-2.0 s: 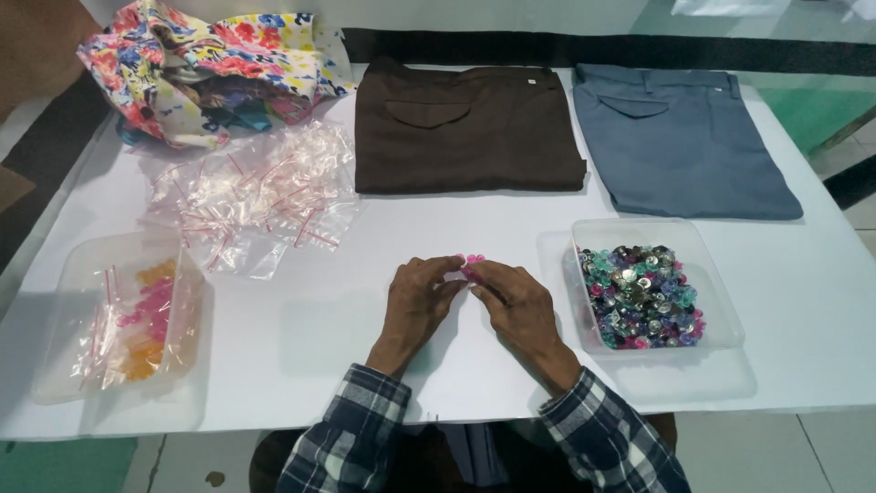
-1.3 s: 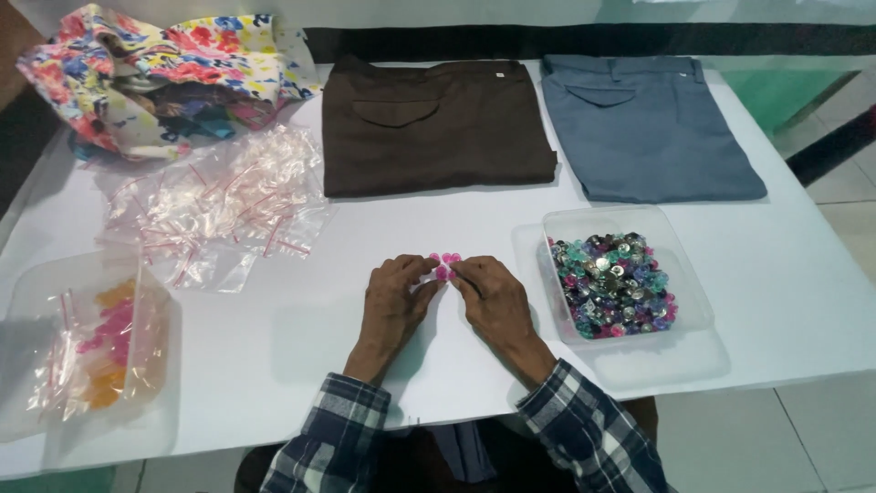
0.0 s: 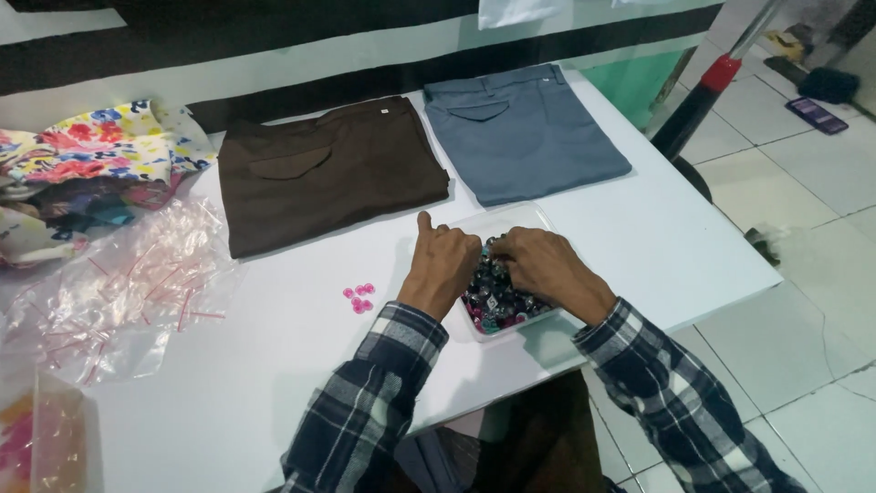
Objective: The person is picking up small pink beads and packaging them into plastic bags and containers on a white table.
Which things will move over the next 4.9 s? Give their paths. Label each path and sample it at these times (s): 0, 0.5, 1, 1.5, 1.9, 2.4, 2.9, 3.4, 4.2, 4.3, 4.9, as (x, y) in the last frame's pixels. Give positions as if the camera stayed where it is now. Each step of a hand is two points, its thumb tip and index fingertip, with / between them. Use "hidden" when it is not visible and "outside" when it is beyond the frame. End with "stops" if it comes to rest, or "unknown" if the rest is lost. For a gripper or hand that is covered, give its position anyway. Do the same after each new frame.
small pink bead: hidden hidden hidden hidden hidden hidden hidden hidden (374, 321) (367, 320) (355, 315)
left hand: (462, 257)/(462, 264) (462, 262)/(464, 265) (462, 249)/(465, 254) (484, 240)/(496, 234) (484, 250)/(495, 238) (479, 259)/(494, 241) (451, 241)/(462, 236) (466, 259)/(469, 256) (343, 311)/(339, 296) (339, 325)/(332, 310) (342, 337)/(338, 313)
right hand: (503, 259)/(505, 251) (506, 284)/(493, 279) (493, 302)/(501, 298) (507, 272)/(494, 258) (507, 262)/(499, 243) (509, 265)/(502, 239) (506, 253)/(496, 240) (505, 260)/(492, 246) (375, 323)/(371, 312) (368, 326)/(363, 314) (354, 332)/(357, 303)

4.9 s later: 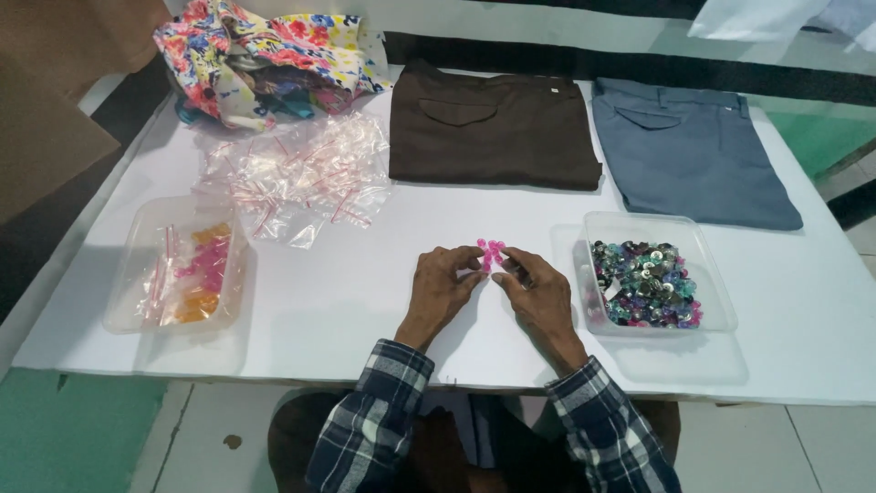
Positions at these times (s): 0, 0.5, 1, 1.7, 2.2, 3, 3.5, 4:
small clear zip bag: hidden hidden hidden hidden hidden (345, 215) (413, 216) (412, 222)
left hand: (479, 276)/(484, 253) (481, 272)/(479, 249) (475, 269)/(478, 248) (356, 224)/(348, 198) (326, 213)/(327, 196) (343, 197)/(350, 193) (412, 213)/(415, 209) (427, 225)/(400, 207)
right hand: (494, 275)/(504, 250) (492, 271)/(509, 242) (488, 264)/(502, 238) (392, 239)/(385, 227) (332, 200)/(345, 181) (378, 235)/(378, 228) (431, 244)/(423, 241) (442, 242)/(440, 240)

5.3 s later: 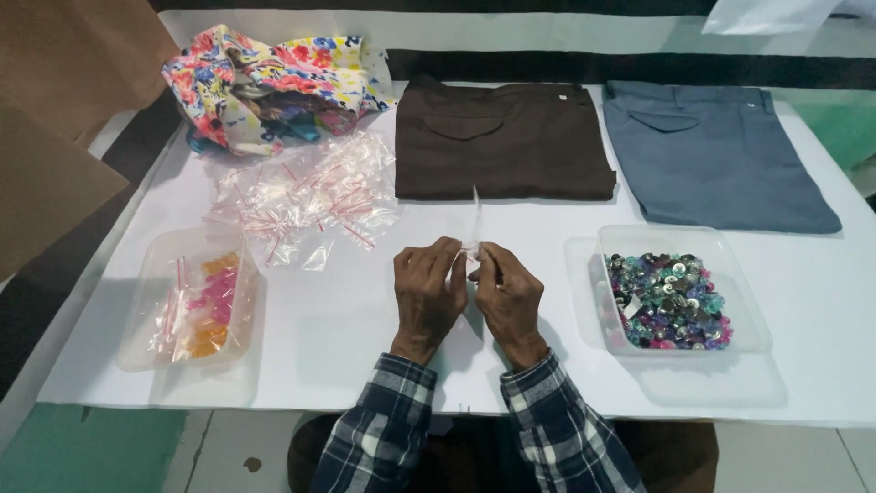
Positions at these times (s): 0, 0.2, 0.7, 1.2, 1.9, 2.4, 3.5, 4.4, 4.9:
small clear zip bag: (475, 233) (478, 231) (461, 227) (476, 243) (454, 247) (453, 245) (467, 262) (450, 251) (456, 262)
left hand: (466, 255)/(464, 245) (460, 251)/(461, 237) (461, 253)/(464, 241) (462, 242)/(468, 224) (436, 245)/(452, 225) (432, 232)/(441, 228) (499, 223)/(479, 236) (444, 234)/(450, 238) (456, 222)/(450, 235)
right hand: (484, 250)/(477, 246) (486, 251)/(481, 245) (484, 255)/(487, 240) (521, 242)/(518, 228) (506, 273)/(509, 261) (516, 283)/(518, 275) (490, 248)/(478, 242) (508, 274)/(503, 262) (506, 257)/(510, 242)

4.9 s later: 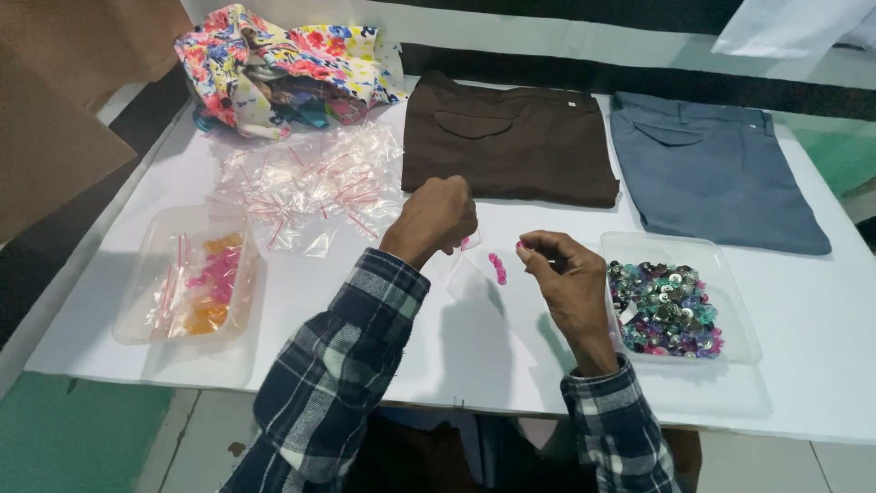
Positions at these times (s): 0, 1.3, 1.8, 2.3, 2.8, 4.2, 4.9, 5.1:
small clear zip bag: (465, 255) (467, 257) (482, 263) (463, 253) (475, 265) (494, 261) (471, 261) (459, 261)
bunch of small pink beads: (498, 268) (466, 265) (481, 277) (463, 265) (475, 276) (496, 277) (472, 272) (465, 280)
left hand: (468, 215)/(461, 228) (474, 221)/(464, 229) (484, 227)/(486, 237) (453, 216)/(464, 223) (478, 230)/(478, 243) (480, 247)/(484, 237) (468, 238)/(474, 231) (445, 237)/(447, 232)
right hand: (517, 252)/(521, 238) (500, 273)/(506, 268) (487, 237)/(488, 219) (485, 266)/(486, 254) (488, 242)/(480, 228) (501, 235)/(496, 232) (477, 259)/(474, 254) (469, 272)/(469, 261)

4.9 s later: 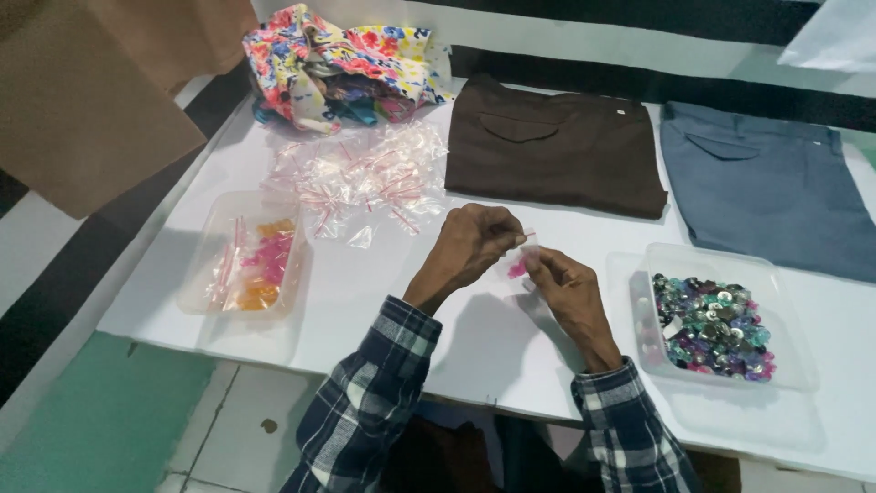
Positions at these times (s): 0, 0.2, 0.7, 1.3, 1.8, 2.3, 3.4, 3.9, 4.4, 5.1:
small clear zip bag: (517, 260) (506, 260) (328, 256) (264, 266) (253, 290) stops
bunch of small pink beads: (517, 271) (510, 279) (343, 264) (263, 268) (260, 293) stops
left hand: (517, 237)/(524, 231) (494, 235)/(495, 231) (284, 228)/(282, 219) (257, 266)/(260, 255) (396, 238)/(401, 234) (599, 271)/(607, 260) (646, 300)/(654, 298) (658, 301)/(658, 300) (651, 293)/(659, 286) (665, 293)/(673, 290)
right hand: (524, 259)/(520, 254) (515, 271)/(514, 261) (348, 252)/(365, 239) (257, 291)/(249, 275) (392, 278)/(391, 274) (584, 335)/(591, 313) (708, 311)/(696, 294) (670, 351)/(683, 358) (706, 340)/(687, 336) (719, 326)/(684, 313)

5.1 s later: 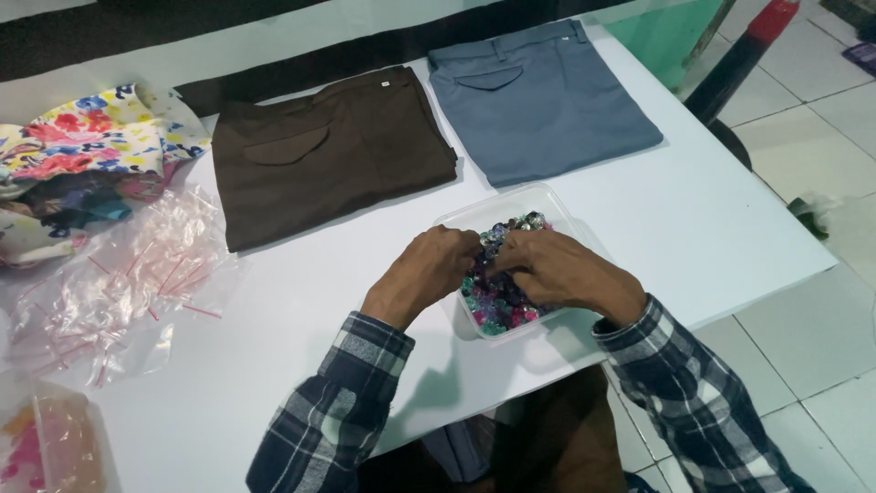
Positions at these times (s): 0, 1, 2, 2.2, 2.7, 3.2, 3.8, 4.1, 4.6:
left hand: (465, 263)/(475, 254) (461, 259)/(473, 255) (493, 255)/(496, 243) (492, 252)/(494, 242) (369, 305)/(361, 297) (358, 313)/(354, 305) (360, 312)/(356, 305) (357, 312)/(356, 306) (346, 320)/(345, 302)
right hand: (516, 274)/(490, 273) (498, 282)/(495, 276) (500, 244)/(490, 231) (497, 244)/(485, 230) (360, 303)/(349, 289) (345, 313)/(340, 301) (353, 311)/(341, 305) (351, 310)/(344, 307) (343, 329)/(324, 311)

